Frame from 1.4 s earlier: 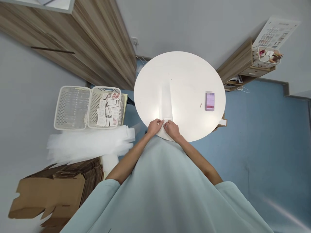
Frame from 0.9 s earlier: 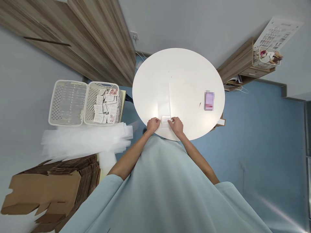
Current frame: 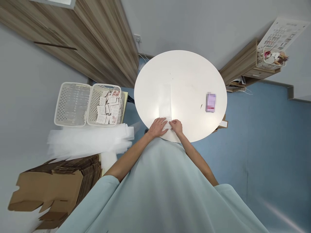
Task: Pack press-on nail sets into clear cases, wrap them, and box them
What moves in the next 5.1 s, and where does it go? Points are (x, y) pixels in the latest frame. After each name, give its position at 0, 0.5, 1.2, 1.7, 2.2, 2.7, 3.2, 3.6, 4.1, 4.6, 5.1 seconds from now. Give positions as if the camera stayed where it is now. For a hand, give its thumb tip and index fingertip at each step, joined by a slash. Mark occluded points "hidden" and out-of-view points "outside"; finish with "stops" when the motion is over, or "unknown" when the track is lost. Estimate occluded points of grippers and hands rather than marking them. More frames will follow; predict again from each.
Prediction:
white foam wrap sheet with nail case: (165, 107) (166, 111) (164, 108) (165, 107) (165, 107) (164, 115) (165, 111) (164, 110) (165, 117) stops
left hand: (167, 129)/(168, 121) (162, 130)/(168, 124) (164, 125)/(163, 116) (161, 116)/(158, 111) (164, 118)/(167, 112) (164, 130)/(162, 121) (162, 118)/(159, 121) (161, 116)/(159, 110) (164, 129)/(165, 120) (163, 122)/(161, 122) (162, 117)/(159, 120)
right hand: (169, 121)/(171, 122) (171, 124)/(171, 125) (171, 123)/(170, 120) (170, 116)/(170, 116) (168, 121)/(165, 115) (168, 129)/(167, 123) (169, 117)/(169, 117) (169, 116)/(170, 111) (167, 128)/(166, 121) (169, 122)/(168, 120) (170, 118)/(170, 115)

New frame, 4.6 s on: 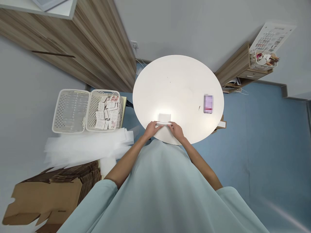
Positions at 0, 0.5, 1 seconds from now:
left hand: (162, 125)/(160, 125) (162, 120)/(158, 123) (160, 122)/(156, 120)

